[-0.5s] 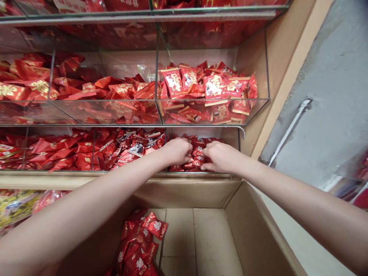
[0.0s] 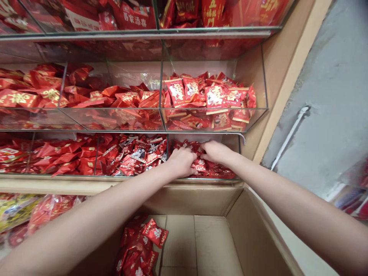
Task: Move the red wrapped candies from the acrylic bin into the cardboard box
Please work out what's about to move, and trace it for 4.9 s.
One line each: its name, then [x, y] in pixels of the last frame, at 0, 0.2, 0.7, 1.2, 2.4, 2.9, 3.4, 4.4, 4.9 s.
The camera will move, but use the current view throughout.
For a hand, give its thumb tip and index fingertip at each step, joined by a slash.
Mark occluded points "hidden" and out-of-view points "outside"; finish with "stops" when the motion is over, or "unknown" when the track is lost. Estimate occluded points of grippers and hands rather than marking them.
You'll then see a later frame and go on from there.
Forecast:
red wrapped candy: hidden hidden hidden hidden hidden [205, 163] [191, 173] [189, 182] [189, 181]
left hand: [198, 174]/[193, 163] [199, 173]/[195, 165] [203, 165]/[198, 161] [197, 164]/[197, 160] [201, 167]/[201, 162] [200, 151]/[207, 158] [186, 177]/[187, 171] [184, 179]/[185, 177] [186, 185]/[184, 177]
right hand: [202, 156]/[203, 153] [203, 149]/[204, 149] [208, 163]/[209, 163] [205, 168]/[203, 170] [209, 159]/[207, 160] [221, 163]/[214, 159] [220, 165]/[210, 161] [214, 169]/[209, 161] [188, 174]/[187, 168]

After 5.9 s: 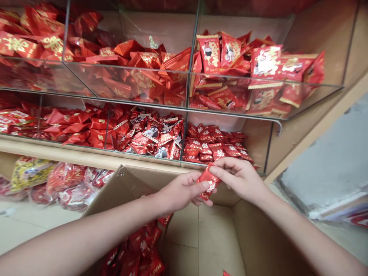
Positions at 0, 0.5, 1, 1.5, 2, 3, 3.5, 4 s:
red wrapped candy: [209, 182] [219, 154] [218, 154] [228, 149] [251, 147] [223, 157] stops
left hand: [213, 184]/[215, 188] [210, 223]/[212, 219] [207, 207]/[212, 204] [203, 163]/[209, 161] [222, 164]/[221, 152] [217, 150]/[219, 152] [220, 164]/[229, 152] [213, 148]/[224, 148]
right hand: [212, 171]/[211, 175] [230, 155]/[227, 151] [216, 167]/[209, 167] [240, 144]/[235, 140] [268, 144]/[264, 139] [232, 156]/[224, 157] [235, 149]/[228, 151] [237, 147]/[230, 149]

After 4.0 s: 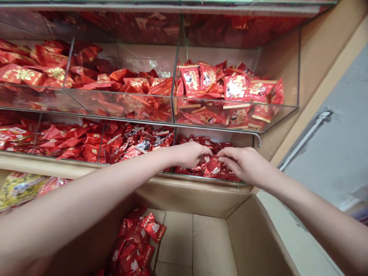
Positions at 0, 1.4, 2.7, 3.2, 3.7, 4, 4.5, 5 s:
red wrapped candy: [212, 166] [226, 166] [224, 169] [224, 169] [224, 169] hidden hidden hidden
red wrapped candy: hidden hidden [219, 161] [219, 161] [219, 161] [216, 160] [215, 155] [225, 154]
left hand: [201, 159]/[212, 159] [216, 166]/[221, 160] [180, 172]/[183, 168] [166, 221]/[174, 216] [162, 243]/[170, 237] [183, 185]/[191, 184] [212, 170]/[213, 160] [202, 175]/[200, 171]
right hand: [222, 158]/[217, 160] [234, 160]/[230, 160] [234, 166]/[237, 170] [232, 165]/[237, 169] unknown

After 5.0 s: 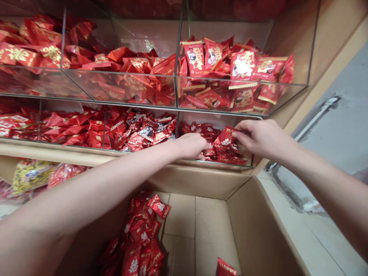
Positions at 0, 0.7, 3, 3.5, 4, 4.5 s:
red wrapped candy: [226, 139] [205, 144] hidden hidden hidden hidden
red wrapped candy: [226, 269] hidden [181, 240] [197, 187] [197, 182] [200, 177]
left hand: [204, 159]/[202, 156] [213, 147]/[216, 149] [182, 230]/[188, 208] [197, 178]/[200, 180] [198, 173]/[197, 174] [199, 176]/[195, 173]
right hand: [235, 133]/[234, 136] [213, 156]/[210, 142] [181, 245]/[180, 235] [197, 183]/[196, 180] [200, 179]/[204, 177] [204, 173]/[207, 168]

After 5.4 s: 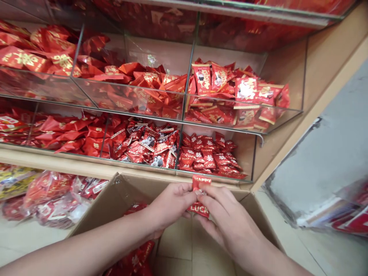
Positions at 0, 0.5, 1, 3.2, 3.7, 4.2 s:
red wrapped candy: [201, 196] [232, 144] hidden hidden hidden hidden
red wrapped candy: hidden hidden hidden hidden [199, 272] [198, 203]
left hand: [204, 191]/[210, 195] [214, 215]/[211, 217] [209, 232]/[210, 230] outside/[192, 268] outside/[193, 247] [199, 202]/[208, 204]
right hand: [204, 215]/[196, 197] [234, 151]/[230, 153] [229, 144]/[228, 146] unknown

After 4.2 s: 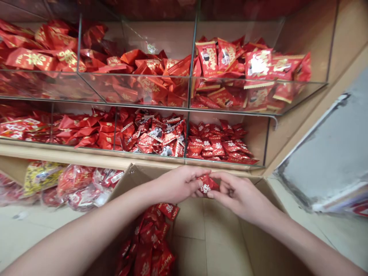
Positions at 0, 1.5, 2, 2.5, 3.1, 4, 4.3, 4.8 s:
red wrapped candy: [208, 186] [212, 195] [215, 193] [215, 183] hidden hidden hidden hidden
left hand: [209, 184]/[218, 187] [219, 189]/[219, 189] [217, 182]/[221, 185] [216, 176]/[219, 175] [205, 138]/[205, 132] [215, 138]/[216, 123] [222, 136]/[219, 126] [220, 135]/[219, 125]
right hand: [211, 192]/[208, 183] [221, 194]/[224, 202] [221, 195]/[218, 191] [215, 200]/[213, 187] [222, 126]/[221, 128] [229, 126]/[222, 122] [228, 134]/[223, 126] [225, 133]/[221, 127]

